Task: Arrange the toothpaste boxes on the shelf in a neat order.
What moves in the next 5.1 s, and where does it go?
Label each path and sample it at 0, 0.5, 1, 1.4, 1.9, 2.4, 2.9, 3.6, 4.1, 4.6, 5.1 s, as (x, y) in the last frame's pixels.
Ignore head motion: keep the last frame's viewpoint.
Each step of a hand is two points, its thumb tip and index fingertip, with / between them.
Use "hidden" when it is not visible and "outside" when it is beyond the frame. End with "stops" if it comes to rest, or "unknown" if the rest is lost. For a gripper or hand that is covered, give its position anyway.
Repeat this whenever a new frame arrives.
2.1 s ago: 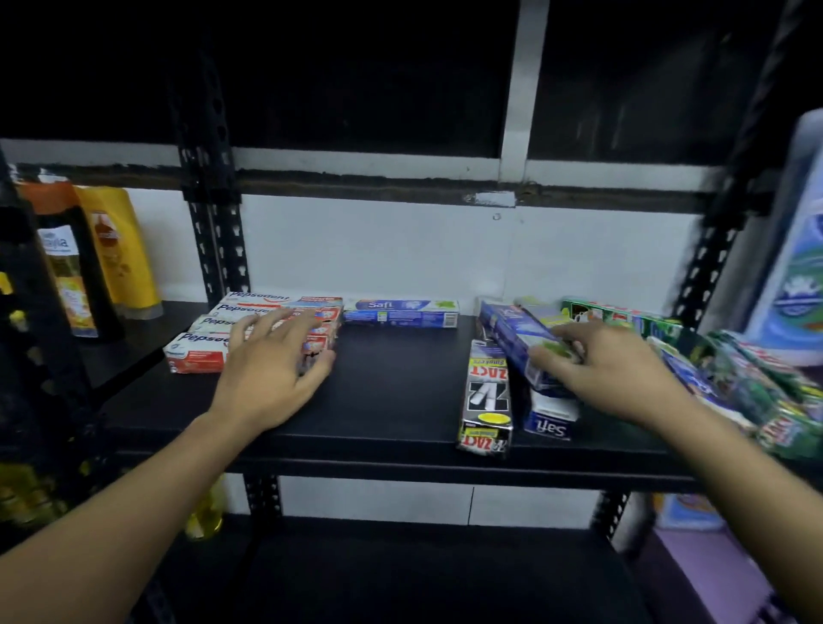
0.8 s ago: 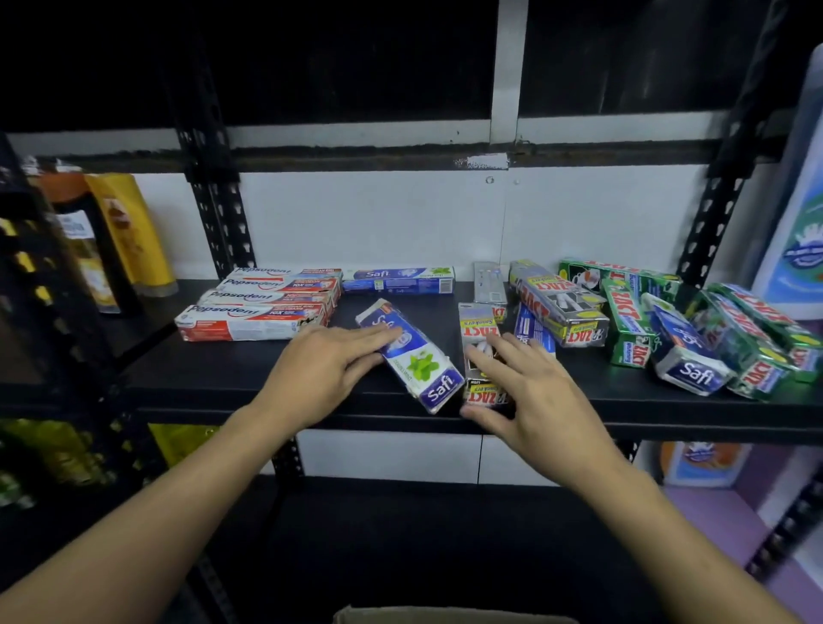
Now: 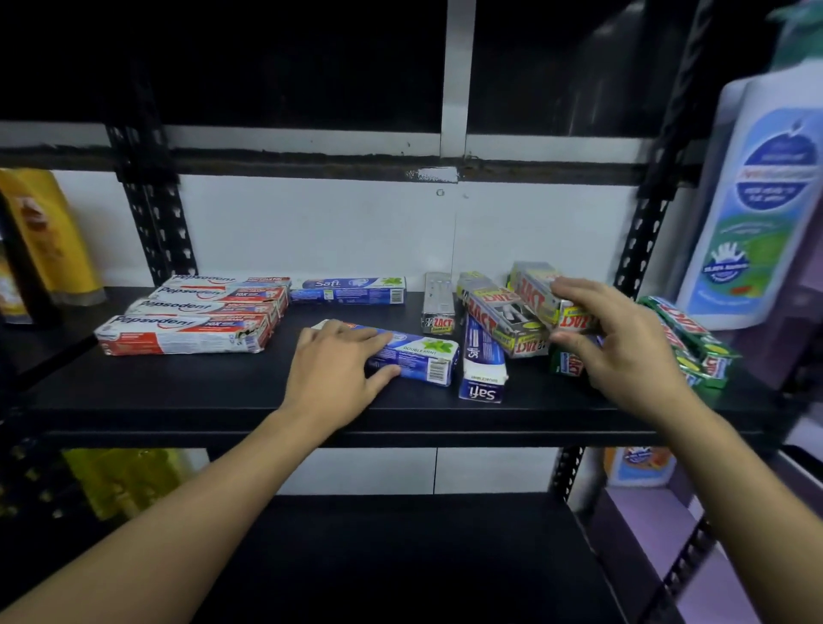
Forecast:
blue Safi toothpaste box: (388, 352) (387, 346) (378, 341) (348, 319) (346, 306) stops
black and silver Zact toothpaste box: (550, 296) (550, 289) (564, 305) stops
left hand: (398, 365)/(388, 332) (359, 346)/(349, 308) (245, 319)/(230, 295) (243, 319)/(237, 302) (244, 319)/(236, 304) (247, 320)/(237, 304) (248, 322)/(236, 305) (248, 322)/(236, 305) (255, 330)/(236, 305) (254, 333)/(229, 307) (347, 358)/(340, 320)
right hand: (554, 337)/(556, 290) (517, 334)/(492, 306) (356, 351)/(356, 329) (326, 324)/(320, 312) (331, 314)/(328, 290) (349, 306)/(339, 285) (363, 312)/(374, 286) (361, 307)/(375, 284) (361, 307)/(375, 284) (357, 318)/(364, 280) (442, 354)/(438, 324)

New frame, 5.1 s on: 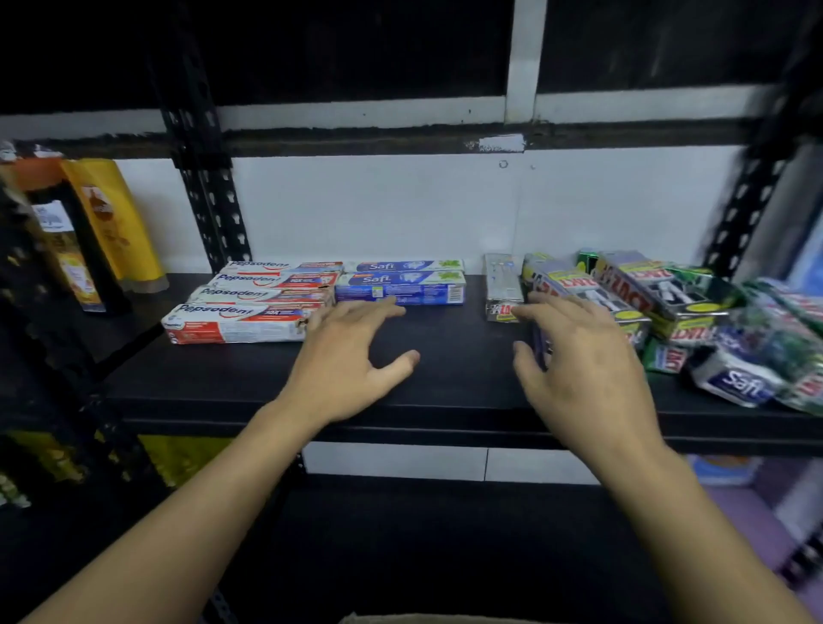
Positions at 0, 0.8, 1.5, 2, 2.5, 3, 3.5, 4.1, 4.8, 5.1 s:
blue Safi toothpaste box: (545, 345) (539, 339) (479, 351) (483, 336) (478, 337) (491, 339) (490, 345) (491, 347) (458, 346) (436, 351)
blue Safi toothpaste box: (736, 371) (736, 371) (736, 371) (736, 371) (735, 366) (740, 382) (793, 408) (804, 487) (580, 350) (572, 335)
black and silver Zact toothpaste box: (589, 299) (589, 299) (532, 297) (587, 324) (607, 334) stops
left hand: (416, 352)/(405, 309) (544, 376)/(538, 347) (457, 386)/(460, 352) (450, 340)/(444, 328) (469, 361)/(448, 331) (487, 356)/(464, 331) (485, 374)/(469, 319) (476, 389)/(457, 327) (449, 390)/(428, 329) (401, 386)/(406, 339)
right hand: (524, 350)/(518, 315) (627, 379)/(607, 331) (565, 336)/(576, 298) (593, 346)/(614, 330) (724, 372)/(763, 345) (741, 395)/(774, 394) outside outside (603, 373)/(619, 353) (600, 354)/(613, 337)

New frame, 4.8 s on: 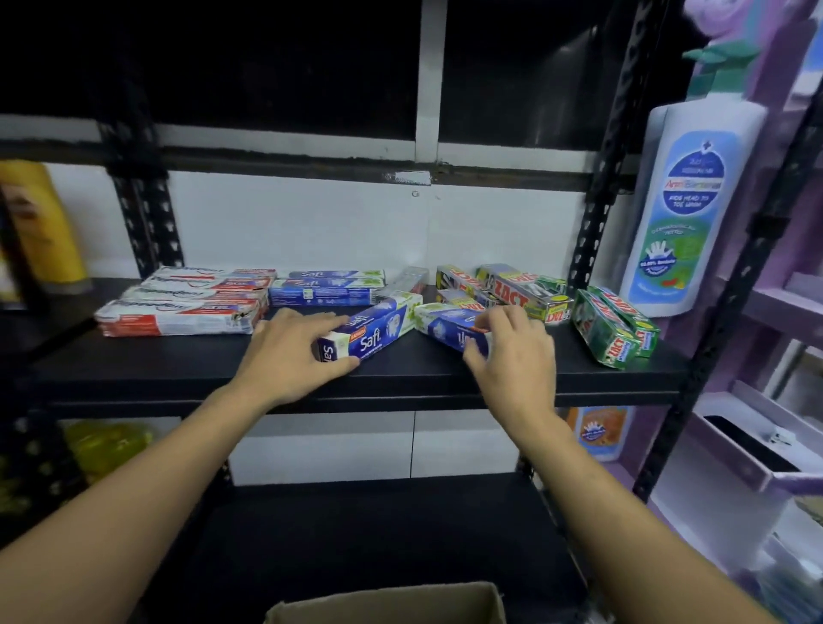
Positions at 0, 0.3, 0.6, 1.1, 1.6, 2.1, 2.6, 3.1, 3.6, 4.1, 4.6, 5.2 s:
blue Safi toothpaste box: (370, 328) (353, 333) (336, 338) (334, 333) (334, 331) (334, 328) (338, 316) (346, 313) (321, 302) stops
blue Safi toothpaste box: (460, 329) (456, 321) (437, 318) (455, 330) stops
black and silver Zact toothpaste box: (406, 282) (406, 282) (406, 282) (386, 297) (391, 299) (437, 249) (463, 289) (469, 293) stops
left hand: (360, 358)/(346, 316) (323, 359)/(328, 323) (292, 355)/(302, 325) (301, 342)/(303, 311) (300, 345)/(302, 310) (303, 343)/(304, 308) (305, 320)/(293, 303) (314, 333)/(297, 305) (266, 304)/(236, 278) (268, 309)/(264, 295) (271, 309)/(267, 296) (274, 314)/(263, 291)
right hand: (471, 341)/(482, 327) (473, 331)/(482, 319) (434, 324)/(459, 317) (387, 294)/(371, 284) (398, 309)/(371, 288) (432, 241)/(439, 220) (459, 299)/(488, 287) (359, 340)/(360, 297) (331, 308)/(346, 297) (355, 312)/(374, 289) (350, 309)/(385, 283) (362, 306)/(386, 280)

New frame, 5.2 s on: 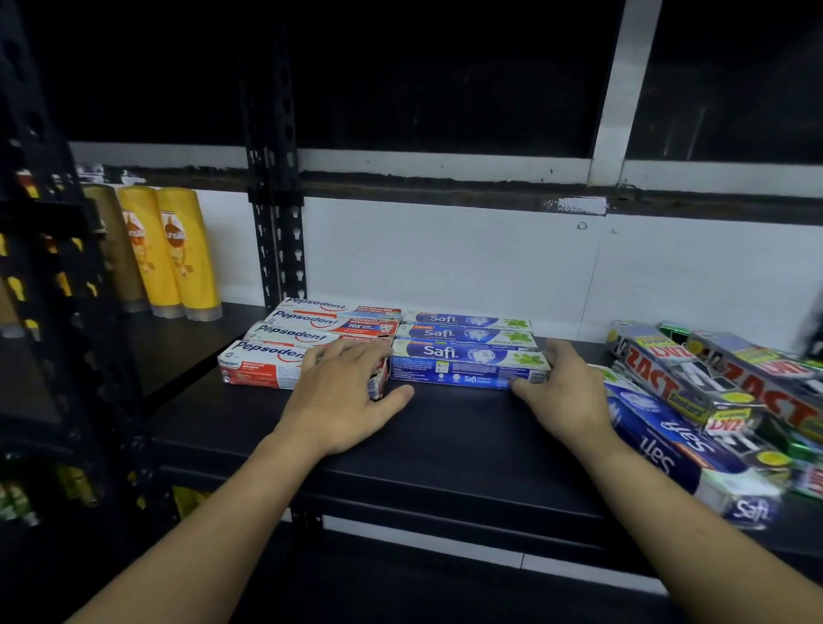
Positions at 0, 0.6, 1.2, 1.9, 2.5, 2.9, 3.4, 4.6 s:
blue Safi toothpaste box: (679, 444) (679, 444) (679, 444) (626, 424) (646, 479) (617, 496) (495, 455) (471, 387)
left hand: (412, 384)/(396, 345) (412, 384)/(394, 339) (409, 382)/(394, 340) (407, 389)/(395, 350) (595, 515)/(597, 470) (627, 556)/(606, 465) (472, 505)/(475, 438) (346, 385)/(353, 345)
right hand: (516, 376)/(548, 341) (483, 353)/(502, 331) (497, 362)/(521, 327) (656, 517)/(632, 470) (667, 527)/(678, 478) (670, 551)/(657, 512) (557, 490)/(548, 429) (522, 415)/(534, 375)

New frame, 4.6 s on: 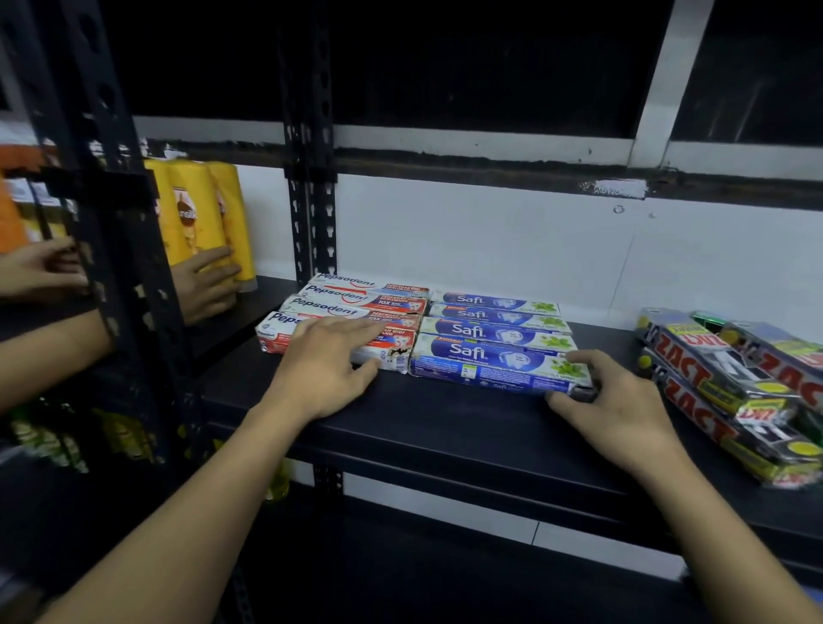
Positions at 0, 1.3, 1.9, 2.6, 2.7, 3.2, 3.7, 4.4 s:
black and silver Zact toothpaste box: (782, 360) (782, 360) (782, 360) (814, 383) (813, 383) (750, 386) (750, 386) (726, 385)
black and silver Zact toothpaste box: (714, 364) (714, 364) (721, 361) (661, 376) (662, 375) (653, 388) stops
left hand: (378, 357)/(385, 320) (447, 363)/(452, 333) outside/(806, 375) (743, 434)/(703, 380) (741, 431)/(711, 398) (726, 434)/(703, 385) (709, 431)/(693, 386) (710, 433)/(712, 386)
right hand: (548, 394)/(562, 356) (622, 407)/(633, 386) outside outside outside outside outside (744, 458)/(777, 378)

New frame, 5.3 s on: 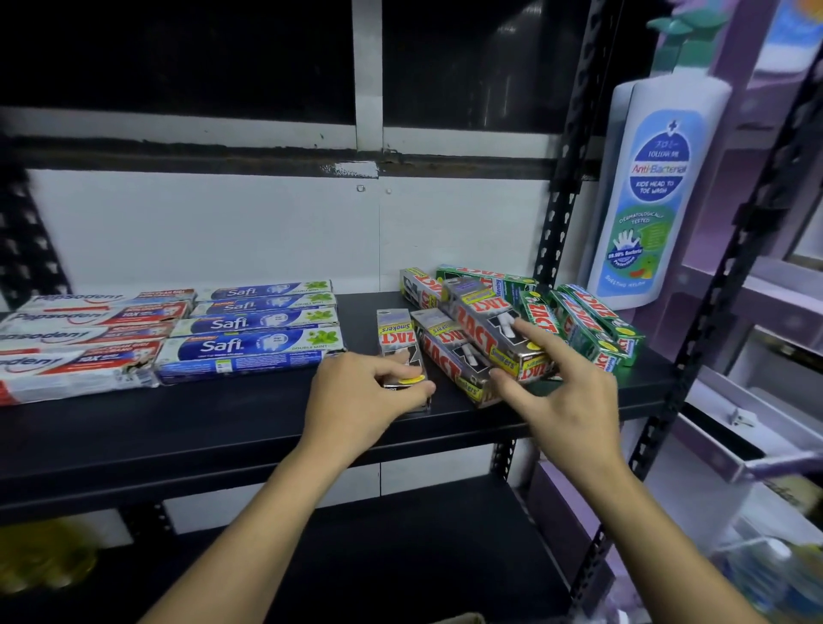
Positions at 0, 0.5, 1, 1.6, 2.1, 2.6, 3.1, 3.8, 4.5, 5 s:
black and silver Zact toothpaste box: (495, 328) (513, 336) (489, 330) stops
black and silver Zact toothpaste box: (424, 288) (424, 288) (424, 288) (432, 295) (403, 252) (387, 299) (385, 294) (378, 289) stops
left hand: (433, 388)/(422, 372) (383, 335)/(376, 322) (336, 331)/(321, 316) (332, 331)/(317, 329) stops
right hand: (495, 373)/(515, 321) (500, 349)/(518, 325) (460, 304)/(474, 310) (411, 284)/(417, 261) (409, 229)/(421, 193) (416, 283)/(442, 293) (393, 293)/(397, 275) (383, 289)/(392, 274) (391, 284)/(395, 269) (456, 354)/(447, 345)

